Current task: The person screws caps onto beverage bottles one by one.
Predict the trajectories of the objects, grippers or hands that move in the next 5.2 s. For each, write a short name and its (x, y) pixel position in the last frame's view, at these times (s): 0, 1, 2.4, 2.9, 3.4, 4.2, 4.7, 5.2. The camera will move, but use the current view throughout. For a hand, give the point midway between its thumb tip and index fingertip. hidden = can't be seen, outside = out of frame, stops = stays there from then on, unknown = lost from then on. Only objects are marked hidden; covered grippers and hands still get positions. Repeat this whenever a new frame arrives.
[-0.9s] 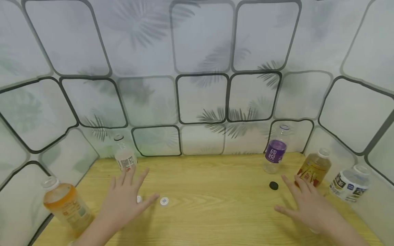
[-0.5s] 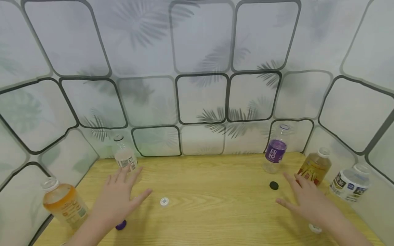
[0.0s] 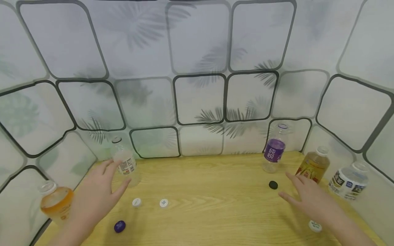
orange-labeled tea bottle: (62, 208) (62, 208) (70, 211) (69, 212) (70, 211) (79, 197) (108, 176) (144, 167)
left hand: (126, 169) (66, 157) (61, 181) (69, 190) (73, 188) (81, 177) (114, 158) (152, 151)
right hand: (281, 181) (297, 206) (308, 231) (312, 229) stops

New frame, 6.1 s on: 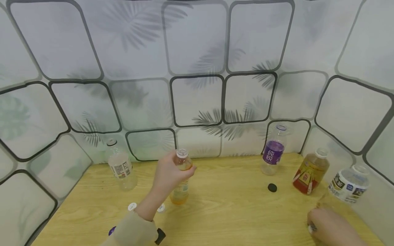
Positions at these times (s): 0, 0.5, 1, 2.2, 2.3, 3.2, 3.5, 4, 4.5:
orange-labeled tea bottle: (181, 178) (198, 184) (204, 188) (206, 190) stops
white bottle cap with green print: (311, 228) (311, 228) (311, 228) (309, 222) (309, 222) (269, 181) (260, 171) (246, 163) (234, 156)
left hand: (192, 165) (210, 171) (216, 176) stops

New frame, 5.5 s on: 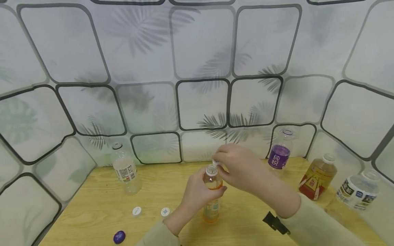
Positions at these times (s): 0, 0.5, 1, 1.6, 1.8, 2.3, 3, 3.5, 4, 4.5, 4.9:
right hand: (216, 164) (212, 167) (210, 169) (208, 169) (209, 168) (210, 168) (209, 166) stops

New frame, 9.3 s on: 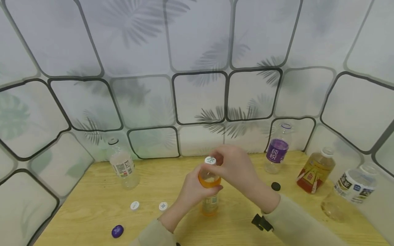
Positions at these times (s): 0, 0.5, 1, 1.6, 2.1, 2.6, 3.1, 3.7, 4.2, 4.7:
orange-labeled tea bottle: (209, 189) (210, 188) (209, 189) (209, 189) (209, 189) (209, 189) (208, 189) (209, 188) (206, 187) (197, 176)
white bottle cap with green print: (210, 161) (210, 162) (209, 162) (209, 162) (209, 162) (209, 163) (208, 163) (209, 163) (205, 161) (196, 149)
left hand: (218, 176) (218, 175) (218, 175) (218, 174) (217, 177) (217, 179) (215, 180) (209, 183) (205, 185) (196, 174)
right hand: (206, 163) (207, 155) (206, 161) (206, 164) (207, 163) (209, 171) (210, 181) (211, 182) (208, 180) (199, 168)

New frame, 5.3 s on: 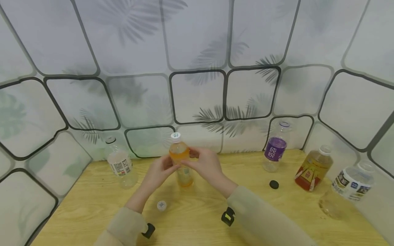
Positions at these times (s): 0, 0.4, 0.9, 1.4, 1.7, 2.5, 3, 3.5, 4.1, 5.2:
orange-labeled tea bottle: (182, 161) (176, 158) (172, 157) stops
white bottle cap with green print: (176, 137) (171, 135) (168, 134) stops
left hand: (180, 159) (175, 157) (171, 155) (169, 155) (169, 155) (166, 156) (162, 164) (157, 171) (143, 178) (119, 182)
right hand: (183, 155) (178, 152) (174, 151) (173, 153) (173, 153) (180, 163) (190, 173) (203, 182) (226, 189) (268, 183)

